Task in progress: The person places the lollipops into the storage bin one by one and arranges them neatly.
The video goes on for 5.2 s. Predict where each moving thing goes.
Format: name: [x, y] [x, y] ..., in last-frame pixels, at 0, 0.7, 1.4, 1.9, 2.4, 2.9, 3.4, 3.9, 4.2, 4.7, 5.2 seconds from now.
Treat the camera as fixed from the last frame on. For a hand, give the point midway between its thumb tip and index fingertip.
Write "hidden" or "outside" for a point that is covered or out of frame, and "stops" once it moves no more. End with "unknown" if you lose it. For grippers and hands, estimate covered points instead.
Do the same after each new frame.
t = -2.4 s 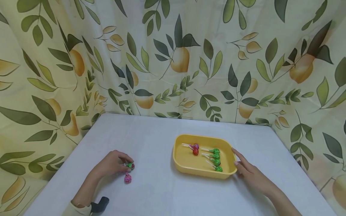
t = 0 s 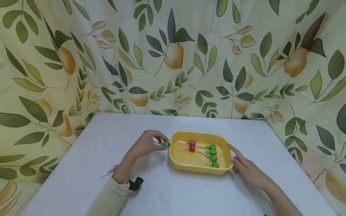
green lollipop: [165, 144] [186, 146] [190, 147] [190, 148] [192, 150] [192, 153] stops
left hand: [174, 145] [195, 146] [199, 149] [198, 150] [201, 151] [200, 152] [201, 149] [198, 145] [190, 143] [179, 144] [166, 149]

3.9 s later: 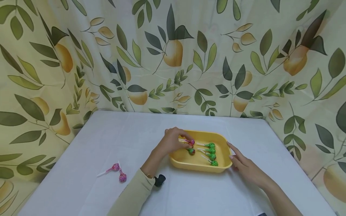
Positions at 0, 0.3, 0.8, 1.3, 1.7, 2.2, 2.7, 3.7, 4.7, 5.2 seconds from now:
pink lollipop: [114, 168] [114, 168] [114, 168] [114, 168] [114, 168] [114, 168] [114, 168] [110, 169] [120, 148] [132, 144]
left hand: [197, 144] [189, 142] [178, 143] [165, 148] [149, 153] [132, 158] [126, 163] [118, 169] [128, 149] [138, 147]

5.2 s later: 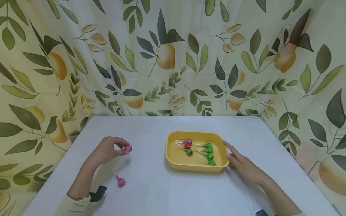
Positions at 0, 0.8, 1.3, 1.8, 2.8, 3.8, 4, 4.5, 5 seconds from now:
pink lollipop: [128, 148] [143, 145] [159, 144] [173, 144] [189, 154] [187, 157] stops
left hand: [135, 150] [152, 147] [167, 146] [181, 146] [197, 156] [196, 158] [196, 157] [196, 156] [193, 151]

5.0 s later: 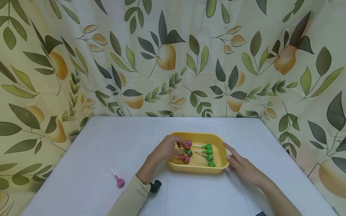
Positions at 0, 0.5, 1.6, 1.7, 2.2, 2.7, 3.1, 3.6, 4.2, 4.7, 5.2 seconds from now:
pink lollipop: [119, 181] [119, 181] [119, 181] [119, 181] [119, 181] [119, 183] [118, 183] [119, 180] [130, 161] [139, 153] [150, 149]
left hand: [193, 152] [185, 148] [157, 156] [153, 158] [136, 173] [129, 180] [127, 184] [128, 181] [138, 162] [147, 153] [157, 149]

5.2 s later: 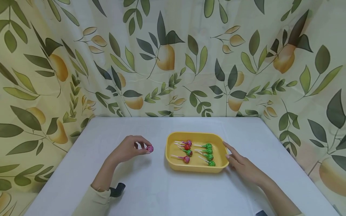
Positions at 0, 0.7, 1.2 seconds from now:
pink lollipop: [149, 149] [166, 145] [182, 151]
left hand: [157, 150] [173, 146] [190, 152]

